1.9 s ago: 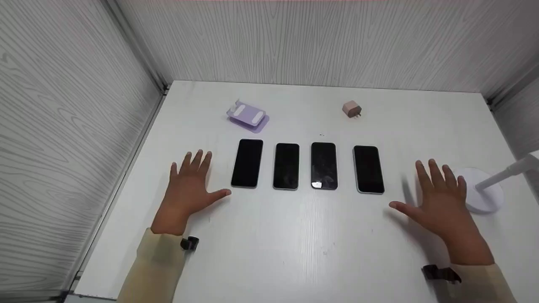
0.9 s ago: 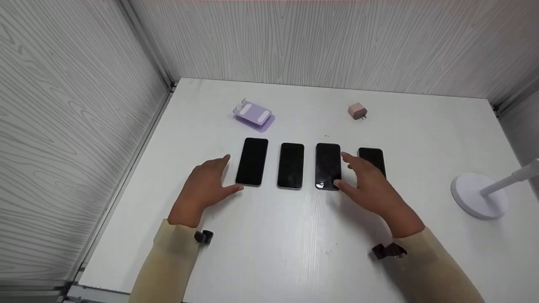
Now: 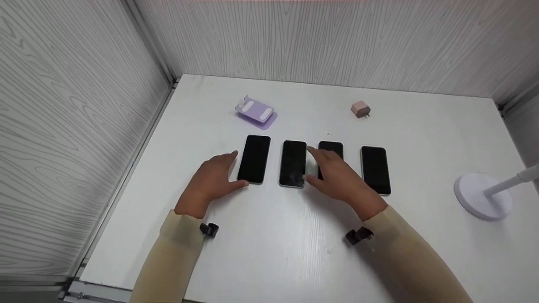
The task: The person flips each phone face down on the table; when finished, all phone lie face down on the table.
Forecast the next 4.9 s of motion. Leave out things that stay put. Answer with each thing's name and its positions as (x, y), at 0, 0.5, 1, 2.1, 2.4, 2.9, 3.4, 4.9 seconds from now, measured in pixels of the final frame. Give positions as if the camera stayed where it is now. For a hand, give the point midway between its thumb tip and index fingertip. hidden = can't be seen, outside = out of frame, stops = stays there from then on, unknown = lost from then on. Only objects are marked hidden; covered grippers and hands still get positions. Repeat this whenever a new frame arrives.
pale blue smartphone: (253, 159) (253, 159) (253, 159) (253, 159) (253, 159) (252, 159) (250, 156) (230, 151)
left hand: (238, 163) (241, 162) (241, 165) (243, 166) (243, 166) (245, 166) (245, 169) (218, 165)
right hand: (303, 158) (281, 154) (267, 161) (261, 160) (260, 159) (259, 159) (256, 156) (241, 170)

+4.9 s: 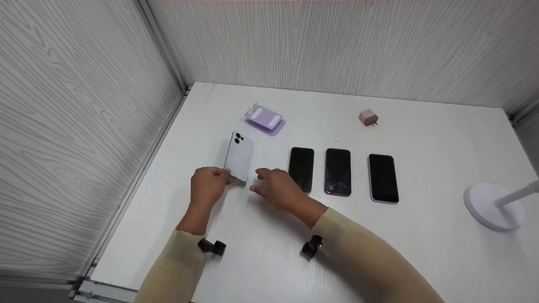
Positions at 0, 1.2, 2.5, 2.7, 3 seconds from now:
pale blue smartphone: (239, 157) (244, 163) (235, 167) stops
left hand: (227, 170) (228, 177) (217, 180) stops
right hand: (250, 175) (246, 178) (237, 182) stops

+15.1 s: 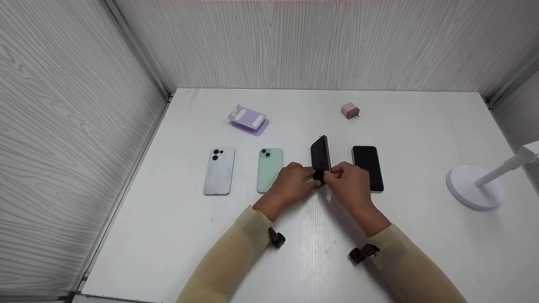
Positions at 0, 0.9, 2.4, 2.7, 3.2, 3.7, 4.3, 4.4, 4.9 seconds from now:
left hand: (313, 172) (315, 143) (306, 146) (305, 148) (306, 152) (307, 153) (308, 157) stops

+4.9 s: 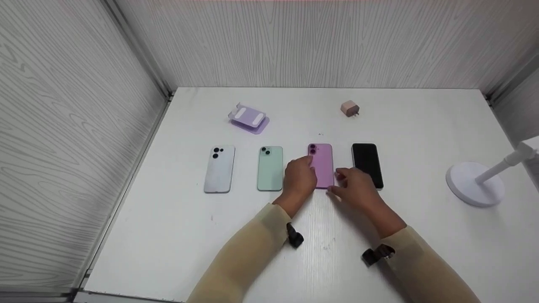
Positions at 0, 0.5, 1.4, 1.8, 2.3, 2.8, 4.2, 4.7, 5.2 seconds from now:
silver-edged smartphone: (367, 166) (367, 166) (367, 166) (367, 166) (367, 165) (367, 166) (381, 172) (377, 174) (371, 175)
left hand: (309, 157) (308, 158) (321, 155) (352, 167) (357, 176) (356, 177) (368, 160) (372, 152) (368, 159)
right hand: (330, 176) (364, 169) (370, 176) (369, 177) (370, 176) (372, 171) (385, 178) (377, 184) (371, 187)

